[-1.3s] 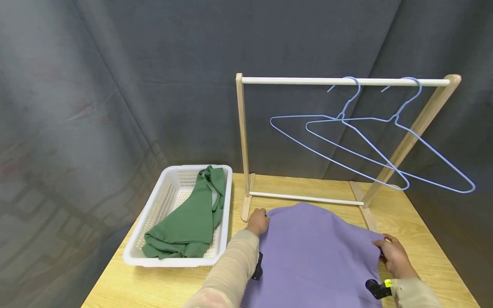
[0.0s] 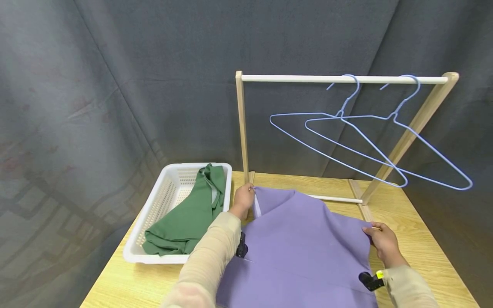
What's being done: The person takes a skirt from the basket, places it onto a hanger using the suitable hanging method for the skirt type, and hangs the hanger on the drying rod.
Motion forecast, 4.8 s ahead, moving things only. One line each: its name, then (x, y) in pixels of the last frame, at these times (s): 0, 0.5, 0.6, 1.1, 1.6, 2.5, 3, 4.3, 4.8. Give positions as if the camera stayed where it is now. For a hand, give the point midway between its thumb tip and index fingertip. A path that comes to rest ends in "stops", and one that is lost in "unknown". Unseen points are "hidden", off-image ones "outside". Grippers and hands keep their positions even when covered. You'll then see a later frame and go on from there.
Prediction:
purple skirt: (303, 255) (302, 254) (301, 253) (293, 248) (291, 251) (290, 255) (296, 257) stops
left hand: (257, 189) (253, 176) (252, 175) (238, 170) (237, 182) (242, 191) (257, 196) (275, 221) (281, 231)
right hand: (372, 230) (370, 223) (368, 220) (363, 210) (358, 217) (357, 222) (361, 227) (396, 200) (405, 192)

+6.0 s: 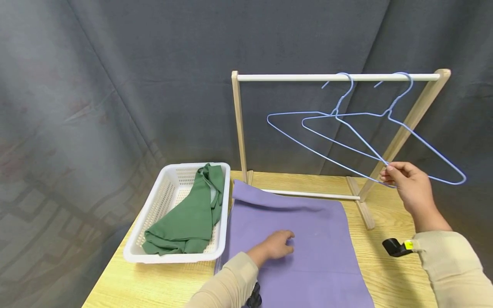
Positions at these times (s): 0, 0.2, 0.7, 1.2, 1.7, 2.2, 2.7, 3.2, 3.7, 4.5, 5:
purple skirt: (296, 252) (296, 252) (296, 252) (296, 252) (296, 252) (296, 252) (290, 246) (289, 247) (289, 245) stops
blue wire hanger: (334, 133) (334, 134) (331, 135) (329, 136) (327, 135) (324, 135) (332, 130) (340, 125) (347, 141) (360, 166) (363, 179)
left hand: (297, 246) (300, 250) (306, 260) (316, 271) (321, 280) (317, 281) (314, 274) stops
right hand: (393, 167) (391, 168) (383, 175) (382, 183) (376, 188) (376, 188) (385, 187) (396, 183) (404, 200) (412, 233) (414, 248)

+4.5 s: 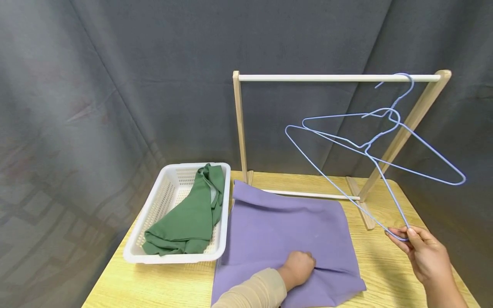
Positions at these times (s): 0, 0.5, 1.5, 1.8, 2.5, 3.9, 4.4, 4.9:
purple skirt: (289, 244) (289, 244) (288, 240) (287, 236) (285, 229) (285, 229) (286, 232) (287, 234)
blue wire hanger: (360, 167) (364, 179) (368, 199) (374, 204) (375, 214) hidden (370, 223) (366, 226)
left hand: (312, 270) (314, 271) (311, 261) (308, 253) (307, 242) (302, 219) (297, 209) (296, 204)
right hand: (412, 233) (414, 248) (418, 267) (419, 274) (420, 280) unknown

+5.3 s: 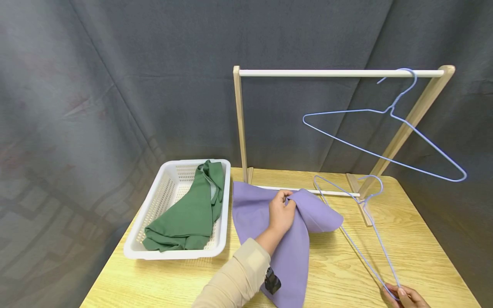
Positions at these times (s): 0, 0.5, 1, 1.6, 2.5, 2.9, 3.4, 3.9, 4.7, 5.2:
blue wire hanger: (361, 222) (352, 226) (348, 230) (340, 228) (329, 220) (329, 220) (329, 219) (324, 219) (318, 223) (314, 224)
left hand: (296, 199) (293, 192) (291, 188) (289, 186) (292, 191) (295, 206) (299, 224) (309, 231) (309, 229) (301, 215)
right hand: (402, 292) (394, 295) (386, 302) (373, 299) (349, 288) (351, 287) (350, 287) (346, 287) (345, 296) (339, 296)

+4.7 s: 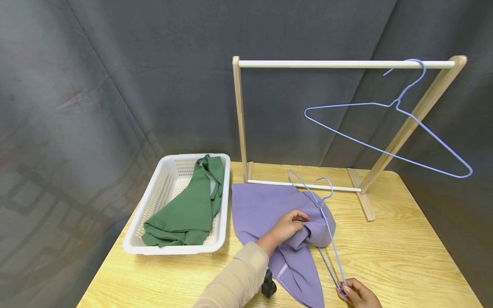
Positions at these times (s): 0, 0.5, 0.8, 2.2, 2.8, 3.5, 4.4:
blue wire hanger: (319, 219) (315, 219) (314, 219) (310, 222) (307, 223) (308, 224) (300, 224)
left hand: (310, 225) (302, 211) (302, 207) (313, 210) (310, 207) (310, 208) (304, 210)

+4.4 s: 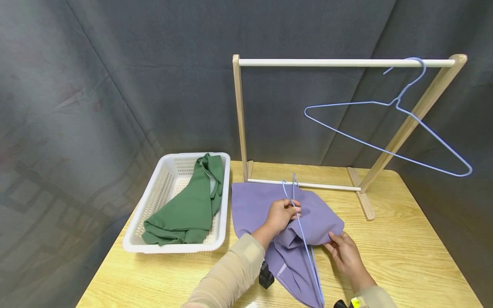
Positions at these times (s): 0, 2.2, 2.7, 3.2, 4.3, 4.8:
purple skirt: (290, 233) (302, 230) (299, 231) (298, 230) hidden hidden
blue wire hanger: (300, 223) (288, 222) (286, 221) (283, 219) (281, 216) (278, 213)
left hand: (304, 209) (294, 202) (292, 202) (289, 201) (289, 196) (285, 190)
right hand: (333, 233) (379, 228) (364, 247) (361, 245) unknown

